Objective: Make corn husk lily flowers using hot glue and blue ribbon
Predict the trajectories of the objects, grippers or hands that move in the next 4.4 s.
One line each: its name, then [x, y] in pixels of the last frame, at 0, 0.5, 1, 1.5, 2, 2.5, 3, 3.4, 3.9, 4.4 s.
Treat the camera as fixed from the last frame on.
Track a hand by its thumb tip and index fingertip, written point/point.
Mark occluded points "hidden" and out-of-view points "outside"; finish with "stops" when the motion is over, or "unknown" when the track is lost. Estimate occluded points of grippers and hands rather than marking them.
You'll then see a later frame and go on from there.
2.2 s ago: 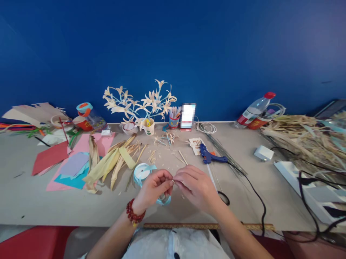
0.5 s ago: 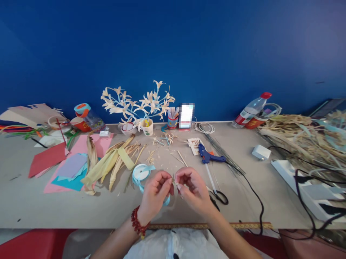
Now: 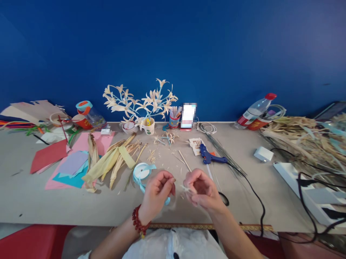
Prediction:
thin corn husk strip: [183, 188] [176, 180] [179, 178] [180, 179] [179, 177] [175, 179] [175, 177] [175, 178] [177, 181] [175, 177]
left hand: [173, 177]/[172, 183] [172, 177]/[172, 182] [173, 178]/[173, 178] [171, 180]/[173, 181] [173, 181]/[177, 178] [169, 184]/[175, 182] [174, 180]/[173, 178] [175, 178]/[173, 181] [177, 182]/[174, 185] [172, 176]/[172, 178]
right hand: [194, 197]/[191, 186] [179, 182]/[177, 184] [188, 179]/[183, 181] [189, 177]/[186, 182] [186, 176]/[185, 182] [180, 181]/[178, 190] [178, 185]/[175, 186] [182, 183]/[177, 184] stops

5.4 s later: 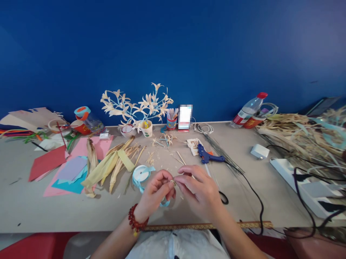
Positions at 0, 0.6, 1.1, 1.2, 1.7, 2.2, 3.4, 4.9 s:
right hand: [182, 182]/[175, 181] [178, 182]/[179, 185] [178, 184]/[183, 185] [179, 183]/[183, 185] [181, 183]/[175, 182] [181, 182]/[176, 184] [181, 185]/[177, 188] [173, 178]/[173, 180]

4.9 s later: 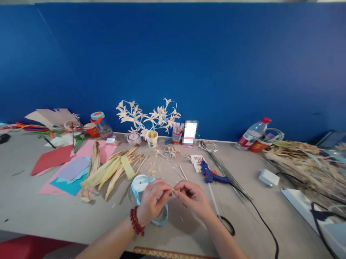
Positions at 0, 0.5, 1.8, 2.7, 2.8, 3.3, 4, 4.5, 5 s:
right hand: [174, 191]/[174, 194] [176, 193]/[175, 195] [175, 193]/[178, 197] [176, 191]/[178, 195] [176, 191]/[178, 195] [177, 190]/[178, 195] [178, 189]/[180, 194] [179, 189]/[181, 194] [180, 187]/[182, 192]

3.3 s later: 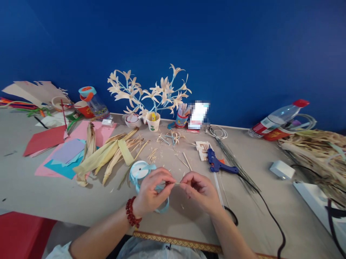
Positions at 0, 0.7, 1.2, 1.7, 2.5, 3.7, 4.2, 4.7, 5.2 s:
right hand: [181, 184]/[182, 187] [183, 182]/[184, 187] [183, 182]/[186, 186] [185, 180]/[187, 185] [180, 183]/[180, 187] [179, 185]/[180, 191] [179, 186]/[180, 183] [178, 185]/[179, 186] [176, 189]/[174, 186]

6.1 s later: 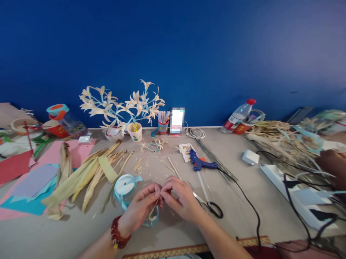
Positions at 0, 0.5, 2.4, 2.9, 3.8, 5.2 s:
thin corn husk strip: [155, 207] [156, 202] [149, 176] [149, 172] stops
left hand: [160, 191]/[160, 198] [158, 190]/[158, 194] [151, 183]/[153, 169] [173, 216]/[180, 220] [165, 207]/[175, 210] [169, 197]/[183, 200]
right hand: [163, 193]/[162, 195] [162, 196]/[157, 190] outside [194, 225]/[197, 221] [214, 166]/[205, 160] [214, 157]/[215, 153]

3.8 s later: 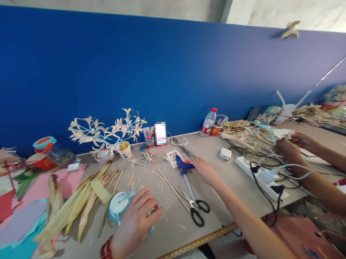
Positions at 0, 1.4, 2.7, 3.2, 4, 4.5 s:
single thin floral wire: hidden hidden hidden [192, 156] [213, 161] [200, 172]
left hand: [154, 210]/[164, 212] [158, 202]/[170, 202] [161, 204]/[171, 205] [170, 204]/[176, 206] [202, 167]/[206, 172] [202, 166]/[200, 170]
right hand: [197, 168]/[189, 164] [197, 159]/[198, 156] unknown

